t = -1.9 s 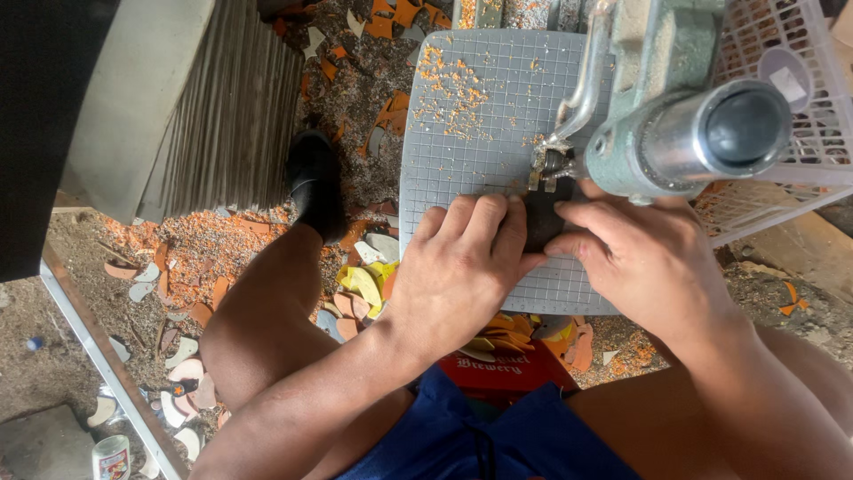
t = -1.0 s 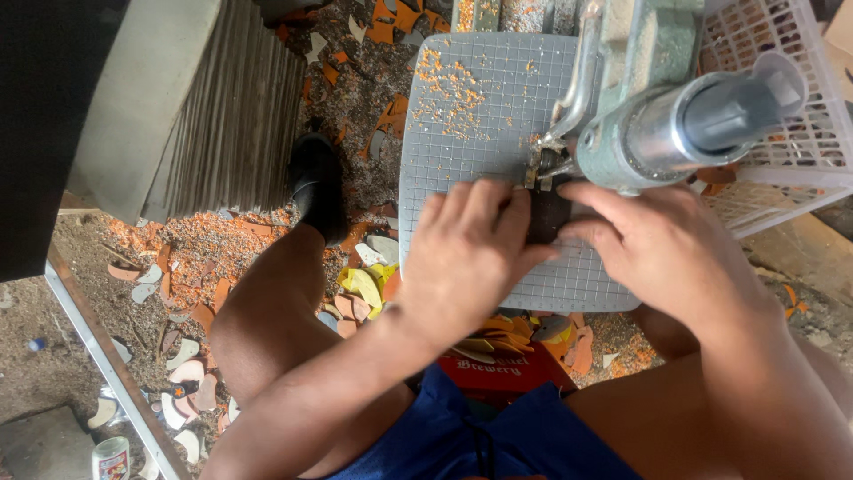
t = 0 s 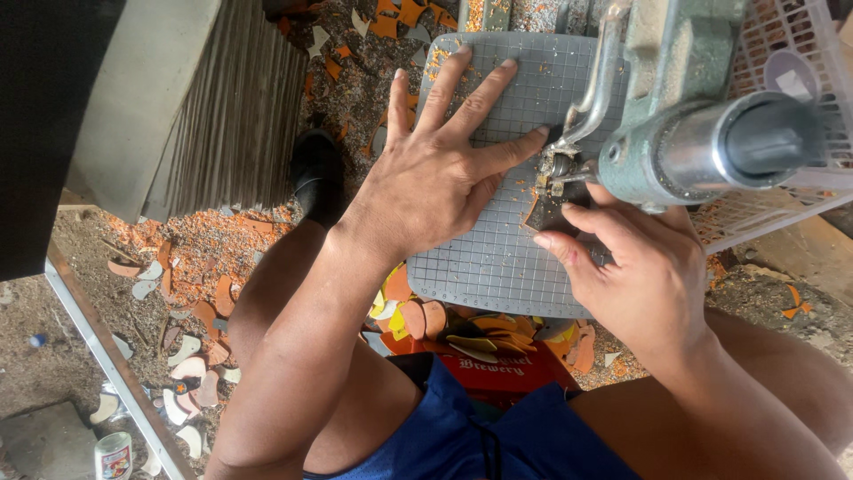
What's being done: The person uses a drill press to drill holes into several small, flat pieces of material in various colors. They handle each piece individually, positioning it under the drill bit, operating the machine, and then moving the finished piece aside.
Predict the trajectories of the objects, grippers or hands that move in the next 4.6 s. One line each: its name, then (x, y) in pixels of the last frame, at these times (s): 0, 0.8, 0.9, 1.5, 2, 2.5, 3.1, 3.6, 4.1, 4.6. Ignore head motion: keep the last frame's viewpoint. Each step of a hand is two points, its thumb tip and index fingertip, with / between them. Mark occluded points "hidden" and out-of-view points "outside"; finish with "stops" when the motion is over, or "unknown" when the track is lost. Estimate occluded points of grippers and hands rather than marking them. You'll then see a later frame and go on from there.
dark curved flat piece: (554, 203) (559, 187) (558, 187) (553, 160) (556, 159) (552, 133) (543, 122) (539, 117) (536, 111) (538, 108)
left hand: (493, 178)/(540, 142) (501, 173)/(535, 129) (503, 170)/(534, 126) (509, 168)/(526, 118) (498, 196)/(533, 149) (503, 192)/(532, 141) (507, 186)/(525, 137) (503, 180)/(516, 134) (501, 176)/(512, 128) (504, 178)/(511, 126)
right hand: (543, 240)/(572, 211) (555, 226)/(576, 192) (559, 226)/(577, 196) (560, 212)/(573, 191) (553, 226)/(575, 209) (568, 211)/(580, 195) (572, 192)/(591, 165) (564, 186)/(593, 132) (594, 171)/(597, 130) (598, 173)/(608, 141)

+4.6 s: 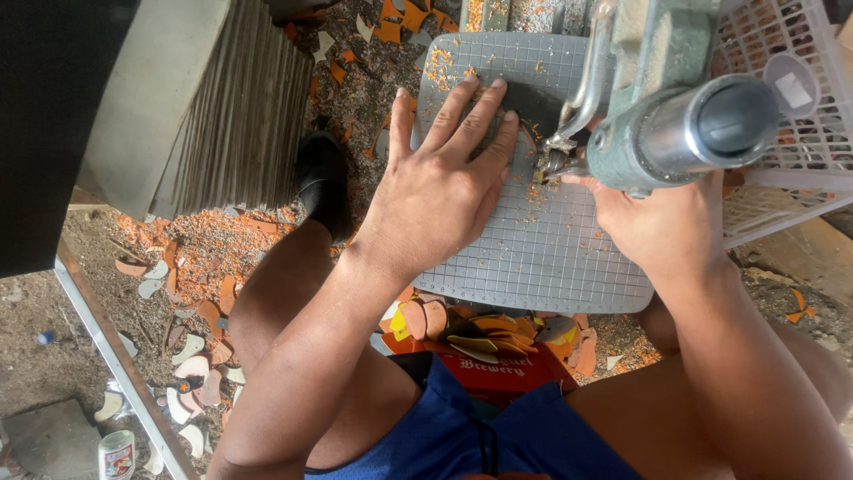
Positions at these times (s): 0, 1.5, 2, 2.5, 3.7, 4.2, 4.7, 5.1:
dark curved flat piece: hidden hidden hidden (543, 412) (545, 229) (546, 222) stops
right hand: (592, 170)/(602, 138) (661, 247)/(661, 238) (527, 297)/(535, 275) (590, 410)/(567, 394) (576, 249)/(568, 221) (576, 246)/(566, 219) (591, 233)/(569, 213) (597, 222)/(572, 203)

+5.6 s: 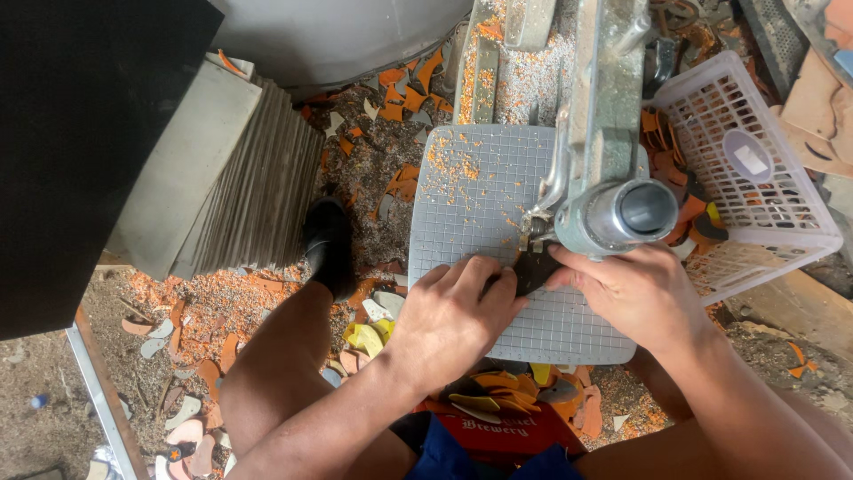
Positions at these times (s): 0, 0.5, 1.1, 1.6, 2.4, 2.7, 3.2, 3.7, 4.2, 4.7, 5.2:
dark curved flat piece: (534, 269) (538, 264) (537, 262) (537, 259) (529, 260) (530, 254) (532, 220) (526, 197) (521, 191) (519, 186) (510, 163)
left hand: (520, 308)/(506, 285) (527, 304)/(511, 281) (533, 294)/(512, 277) (535, 287)/(513, 276) (474, 255)/(512, 225) (480, 250)/(510, 220) (480, 248)/(507, 218) (471, 250)/(502, 214) (474, 246)/(497, 214) (479, 247)/(494, 213) (495, 232)/(504, 199)
right hand: (575, 264)/(556, 250) (576, 259)/(564, 250) (576, 247)/(565, 240) (583, 243)/(568, 234) (519, 296)/(542, 270) (521, 290)/(546, 276) (533, 278)/(567, 262) (540, 270)/(564, 236) (542, 263)/(561, 215) (546, 257)/(565, 217) (564, 205)/(570, 187)

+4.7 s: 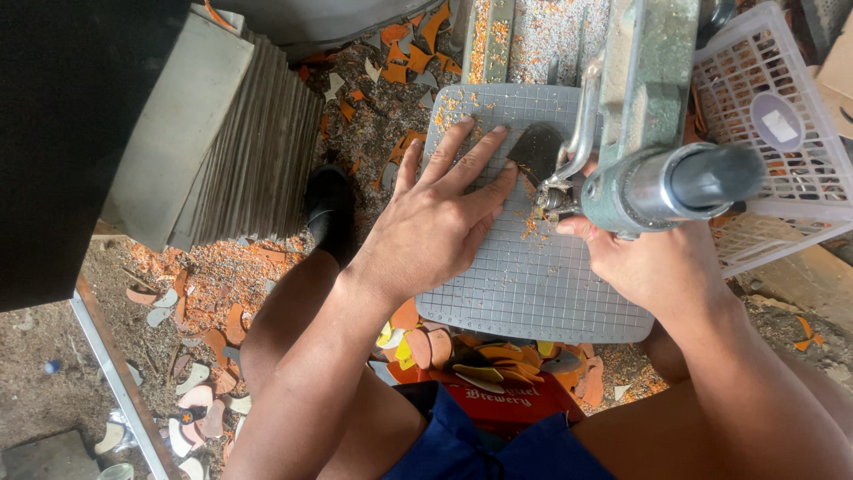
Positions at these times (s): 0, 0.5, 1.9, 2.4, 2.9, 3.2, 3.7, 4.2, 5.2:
dark curved flat piece: (538, 149) (530, 123) hidden hidden hidden hidden hidden hidden hidden
yellow curved flat piece: hidden hidden (547, 345) (563, 276) (540, 259) (540, 255) (540, 253) (541, 251) (550, 252)
left hand: (494, 215)/(511, 178) (512, 199)/(523, 162) (315, 111)/(300, 79) (512, 275)/(503, 248) (523, 319)/(508, 260) (518, 310)/(507, 250) (520, 309)/(511, 251) (522, 306)/(511, 251) (542, 298)/(522, 246)
right hand: (564, 226)/(587, 183) (586, 170)/(594, 150) (539, 302)/(544, 306) (597, 309)/(585, 287) (549, 305)/(561, 258) (544, 298)/(561, 256) (548, 298)/(562, 255) (545, 292)/(562, 254) (564, 284)/(570, 250)

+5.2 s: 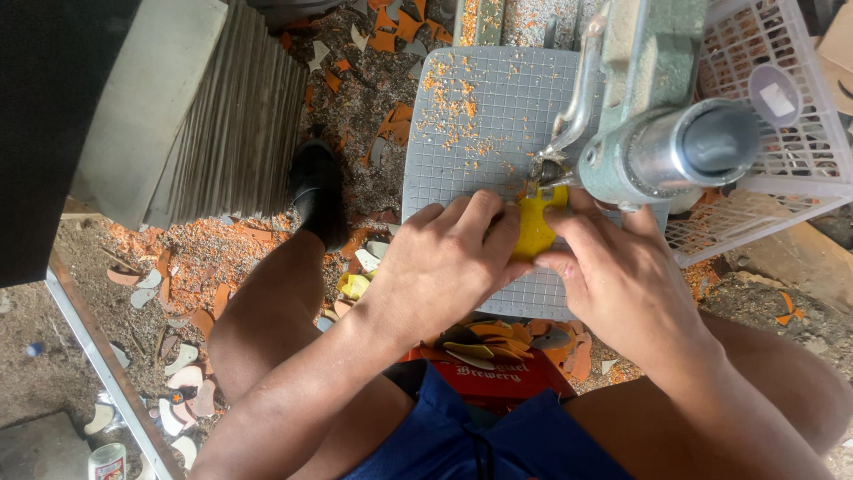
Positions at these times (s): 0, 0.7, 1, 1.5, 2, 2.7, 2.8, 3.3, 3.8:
yellow curved flat piece: (536, 224) (542, 222) (546, 220) (544, 208) (544, 197) (542, 166) (542, 164) (536, 139) (532, 130)
left hand: (527, 272)/(506, 218) (548, 262)/(515, 207) (556, 255)/(515, 204) (514, 262)/(510, 194) (497, 199)/(520, 160) (499, 196)/(517, 149) (498, 197)/(517, 148) (498, 196)/(511, 144) (504, 197)/(506, 137)
right hand: (550, 258)/(556, 222) (573, 248)/(563, 217) (579, 240)/(565, 214) (541, 250)/(558, 220) (537, 237)/(557, 215) (556, 217)/(565, 199) (563, 213)/(566, 197) (559, 199)/(572, 176) (555, 191)/(585, 151)

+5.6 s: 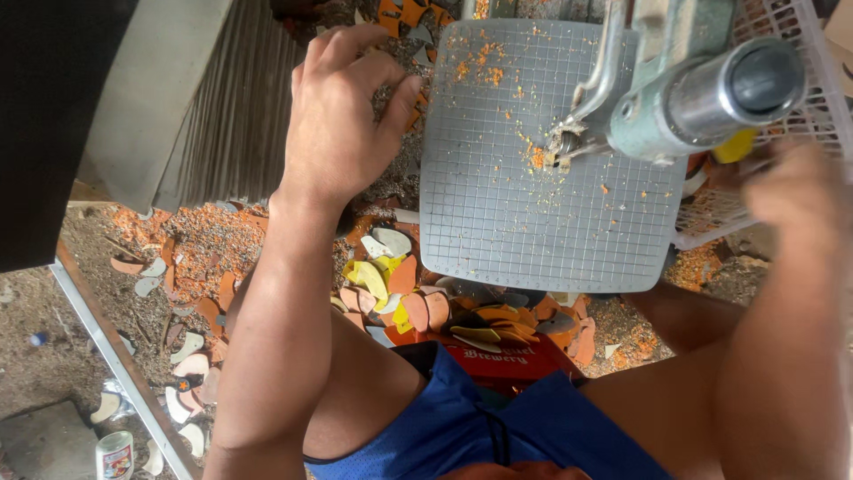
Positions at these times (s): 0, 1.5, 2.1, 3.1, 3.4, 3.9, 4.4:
orange curved flat piece: hidden (553, 217) (550, 221) (551, 215) (547, 208) (545, 202) (544, 201)
left hand: (408, 89)/(392, 77) (532, 280)/(519, 216) (520, 272)/(519, 204) (523, 269)/(520, 204) (526, 263)/(518, 196) (524, 256)/(516, 191) (529, 249)/(515, 186)
right hand: (766, 160)/(772, 164) (570, 256)/(571, 202) (553, 259)/(602, 183) (552, 254)/(585, 201) (548, 249)/(573, 196) stops

